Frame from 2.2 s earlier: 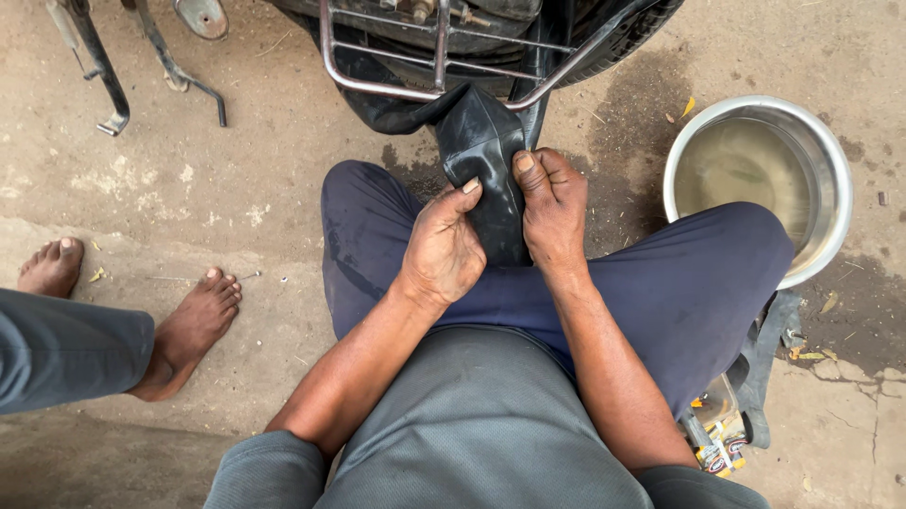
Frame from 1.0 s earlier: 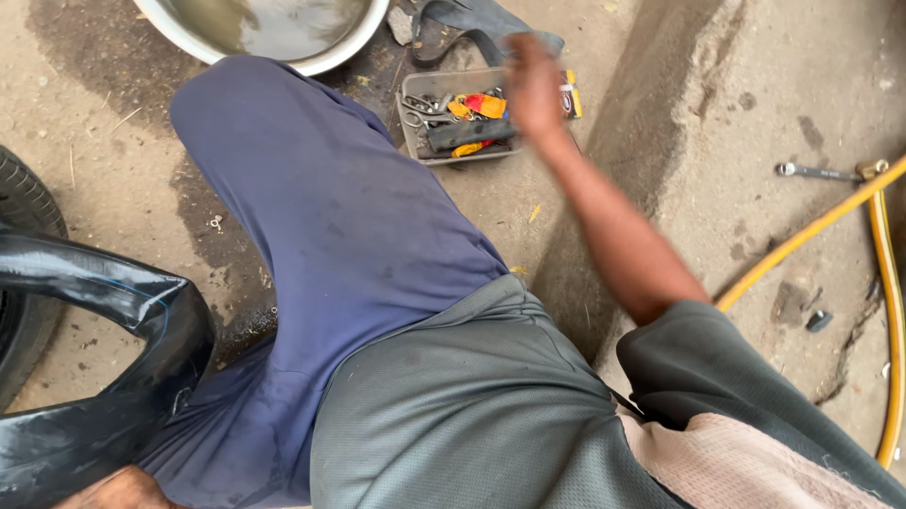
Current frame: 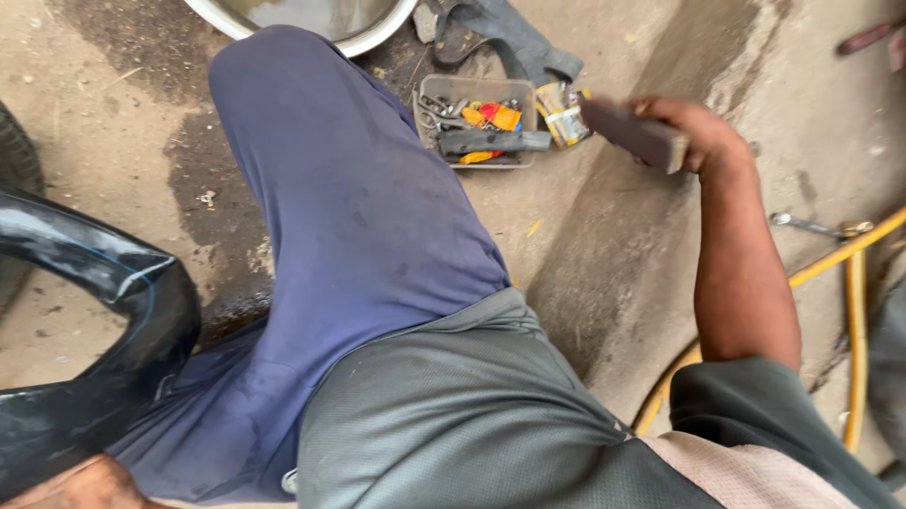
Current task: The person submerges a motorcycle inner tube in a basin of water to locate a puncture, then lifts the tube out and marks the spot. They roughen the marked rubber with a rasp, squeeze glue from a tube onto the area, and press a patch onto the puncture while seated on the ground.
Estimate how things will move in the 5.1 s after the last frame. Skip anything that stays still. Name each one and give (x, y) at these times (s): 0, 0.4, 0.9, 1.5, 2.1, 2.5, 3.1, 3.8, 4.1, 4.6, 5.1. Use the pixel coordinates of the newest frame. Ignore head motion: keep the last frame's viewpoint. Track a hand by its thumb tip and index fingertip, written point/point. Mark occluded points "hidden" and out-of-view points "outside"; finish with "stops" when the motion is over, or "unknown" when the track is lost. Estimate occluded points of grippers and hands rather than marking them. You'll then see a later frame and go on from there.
black rubber inner tube: (127, 361) (80, 372) outside outside outside (7, 391) (32, 370) (32, 361) (6, 410) (18, 395) (20, 375)
wooden sanding block (rasp): (633, 133) (421, 98) (314, 111) outside outside outside outside outside outside outside outside
left hand: (56, 394)/(19, 381) (105, 398)/(79, 382) (69, 407)/outside (114, 372)/(74, 361) (116, 415)/(59, 389) (123, 414)/(49, 383) (144, 402)/(86, 376) (151, 390)/(119, 359) (133, 421)/(85, 387) (126, 407)/(100, 380) (127, 395)/(96, 376)
right hand: (640, 109)/(621, 108) (449, 120)/(427, 58) (305, 98)/(295, 6) outside outside outside outside outside (55, 388)/outside outside outside

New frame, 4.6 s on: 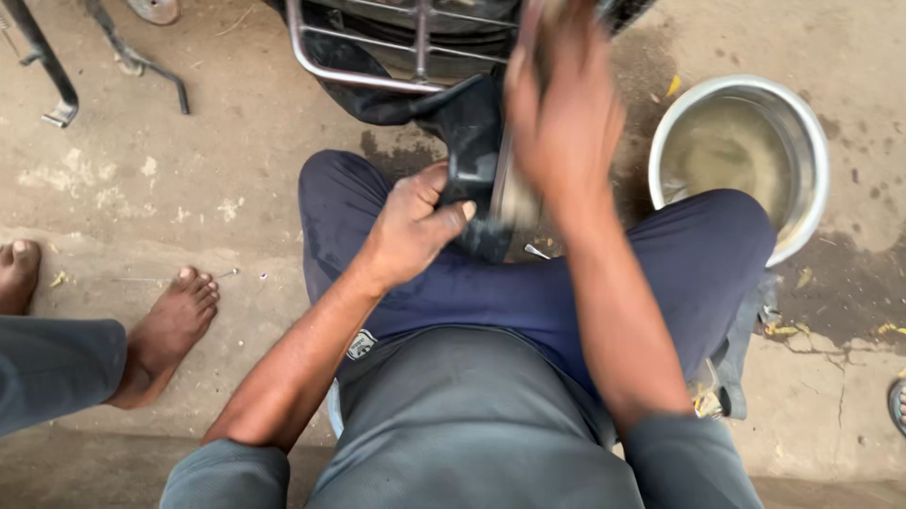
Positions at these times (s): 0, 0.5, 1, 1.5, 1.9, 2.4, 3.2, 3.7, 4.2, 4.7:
black rubber inner tube: (473, 141) (486, 139) (483, 143) (472, 124) (471, 127) (472, 143) (472, 129) (489, 134) (491, 141) (478, 147)
wooden sanding block (rasp): (527, 106) (586, 61) (591, 151) (505, 246) (506, 241) (621, 171) (534, 124) (551, 68) (608, 61) (547, 225)
left hand: (471, 207)/(487, 184) (478, 204)/(485, 180) (465, 207)/(478, 173) (462, 220)/(483, 160) (458, 220)/(478, 168) (455, 217)/(470, 183) (485, 200)/(497, 168) (487, 195)/(494, 166) (470, 209)/(487, 180) (460, 222)/(473, 164)
right hand: (526, 85)/(555, 40) (576, 31)/outside (574, 109)/(598, 58) (484, 222)/(497, 165) (518, 172)/(529, 121) (617, 171)/(642, 135) (528, 103)/(559, 49) (560, 35)/outside (599, 40)/outside (528, 220)/(552, 163)

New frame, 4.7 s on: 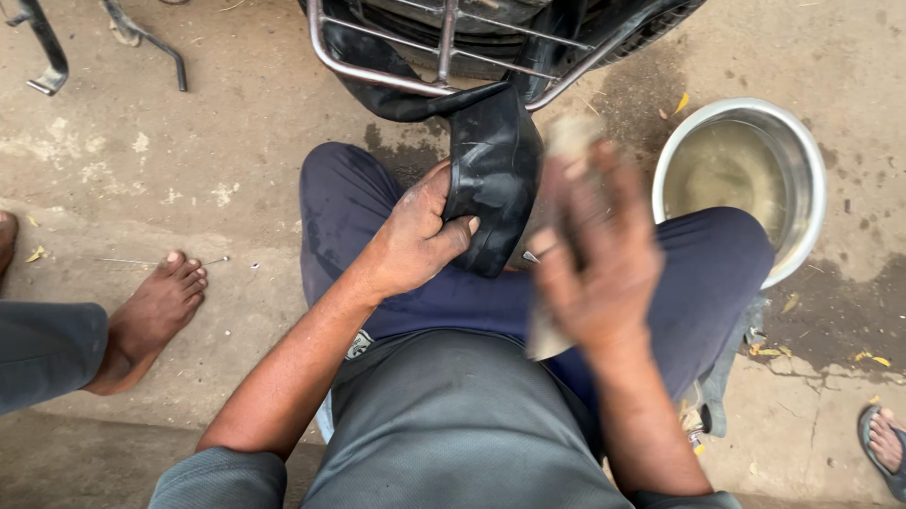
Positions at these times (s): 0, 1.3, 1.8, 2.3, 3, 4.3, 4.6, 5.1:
black rubber inner tube: (494, 153) (464, 156) (494, 154) (482, 132) (510, 150) (495, 142) (513, 153) (489, 139)
wooden sanding block (rasp): (559, 238) (549, 229) (590, 232) (537, 144) (573, 216) (548, 250) (639, 98) (526, 257)
left hand: (470, 227)/(488, 169) (457, 195)/(481, 154) (476, 231)/(500, 186) (478, 217)/(499, 173) (478, 215)/(493, 187) (477, 214)/(503, 188) (487, 217)/(510, 189) (481, 227)/(506, 182)
right hand: (540, 231)/(570, 176) (543, 212)/(562, 160) (565, 214)/(597, 164) (517, 109)/(536, 52) (569, 173)/(588, 106) (549, 209)/(565, 148) (638, 69)/(688, 29) (511, 228)/(535, 173)

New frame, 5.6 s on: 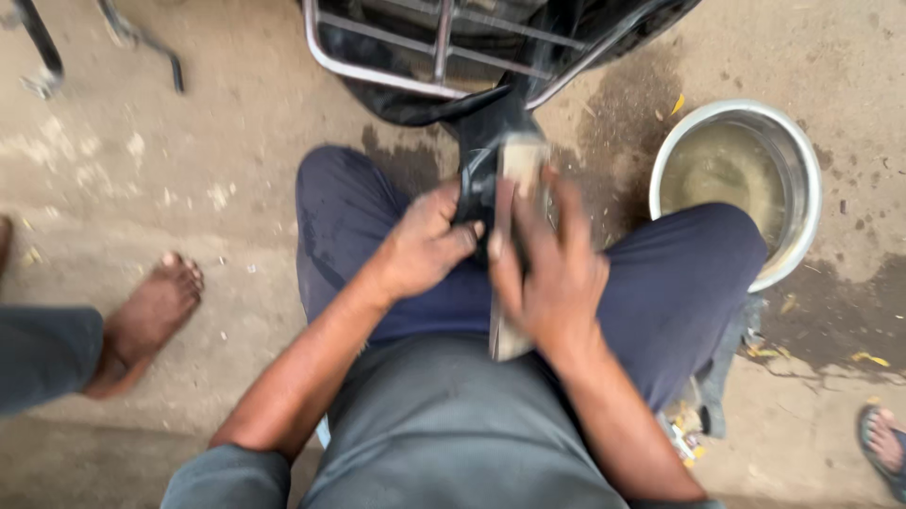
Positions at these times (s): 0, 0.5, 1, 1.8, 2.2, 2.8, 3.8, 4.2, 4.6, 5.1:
black rubber inner tube: (484, 141) (497, 154) (505, 160) (468, 135) (482, 132) (503, 166) (483, 144) (487, 156) (506, 161) (512, 154)
wooden sanding block (rasp): (515, 247) (616, 179) (576, 96) (512, 219) (506, 259) (584, 94) (518, 239) (536, 245) (632, 160) (615, 97)
left hand: (481, 228)/(499, 193) (475, 235)/(501, 193) (493, 229)/(523, 198) (476, 219)/(492, 194) (477, 219)/(489, 186) (482, 227)/(503, 191) (485, 239)/(505, 180) (474, 235)/(490, 180) (477, 232)/(494, 178) (489, 217)/(504, 185)
right hand: (514, 191)/(530, 131) (620, 165)/(641, 132) (580, 51)/(623, 16) (502, 192)/(518, 144) (508, 206)/(518, 160) (581, 48)/(610, 21) (504, 192)/(529, 138) (535, 204)/(544, 141) (635, 147)/(664, 114) (622, 27)/outside

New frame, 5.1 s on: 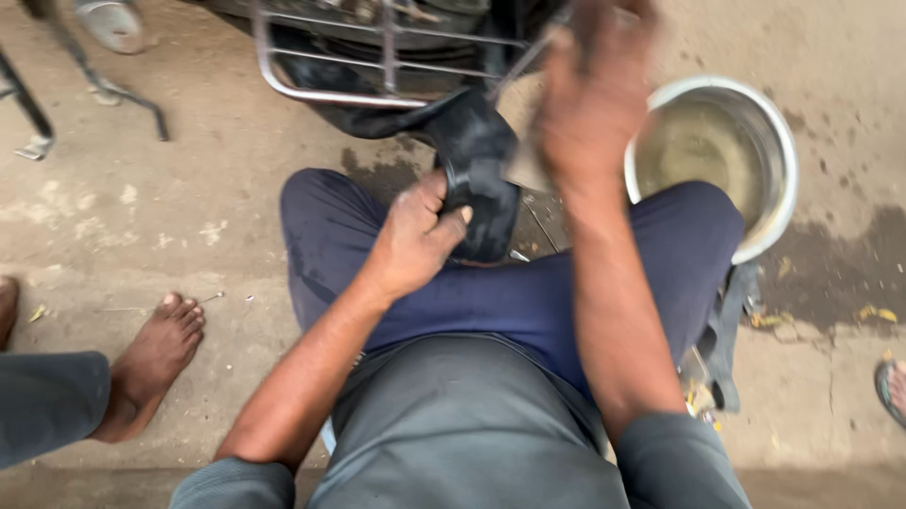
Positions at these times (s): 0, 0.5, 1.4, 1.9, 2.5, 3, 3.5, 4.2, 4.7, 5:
black rubber inner tube: (477, 153) (476, 157) (473, 157) (465, 156) (460, 157) (460, 153) (458, 149) (454, 159) (454, 170) (382, 187)
wooden sanding block (rasp): (559, 85) (590, 112) (590, 110) (561, 166) (589, 163) (511, 142) (511, 108) (505, 240) (634, 267) (577, 374)
left hand: (463, 215)/(474, 183) (462, 216)/(475, 191) (454, 218)/(475, 182) (446, 224)/(466, 187) (450, 232)/(464, 192) (467, 228)/(477, 198) (461, 219)/(474, 198) (456, 237)/(468, 181) (446, 240)/(456, 206) (366, 247)/(368, 239)
right hand: (553, 20)/outside (583, 68)/(616, 13) (568, 64)/(601, 11) (545, 136)/(562, 82) (590, 155)/(605, 116) (498, 119)/(517, 72) (509, 82)/(538, 44) (512, 198)/(500, 158) (623, 244)/(639, 200) (592, 383)/(632, 329)

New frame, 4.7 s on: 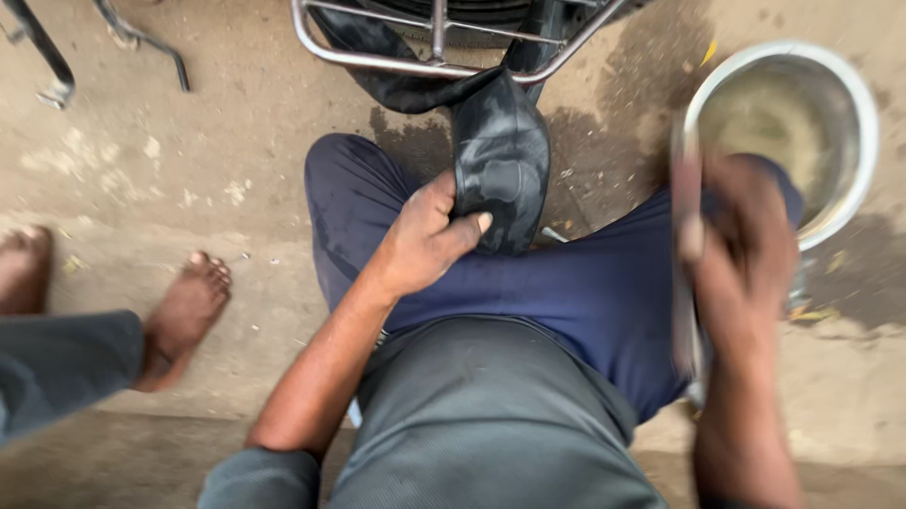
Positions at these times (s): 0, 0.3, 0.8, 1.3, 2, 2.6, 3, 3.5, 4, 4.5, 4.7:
black rubber inner tube: (500, 144) (416, 155) (393, 190) (458, 197) (470, 176) (487, 158) (495, 161) (491, 167) (486, 158) (493, 163) (497, 158)
wooden sanding block (rasp): (688, 262) (613, 370) stops
yellow and red glue tube: hidden (705, 348) (705, 348) (750, 353) (839, 363) (562, 186) (580, 180) (580, 185) (572, 184) (609, 210) (590, 225)
left hand: (485, 221)/(498, 184) (396, 219)/(398, 211) (328, 194)/(324, 192) (419, 227)/(418, 194) (443, 231)/(444, 220) (459, 199)/(477, 201) (474, 203)/(482, 194) (464, 209)/(482, 184) (443, 210)/(461, 178) (536, 287)/(505, 225) (534, 266)/(514, 245)
right hand: (680, 237)/(705, 188) (630, 383)/(680, 331) (674, 377)/(677, 376) (650, 363)/(656, 357) (839, 357)/(826, 336) (539, 196)/(545, 176) (548, 198)/(557, 179) (540, 202)/(558, 190) (538, 191)/(538, 172) (673, 175)/(619, 174) (638, 205)/(588, 198)

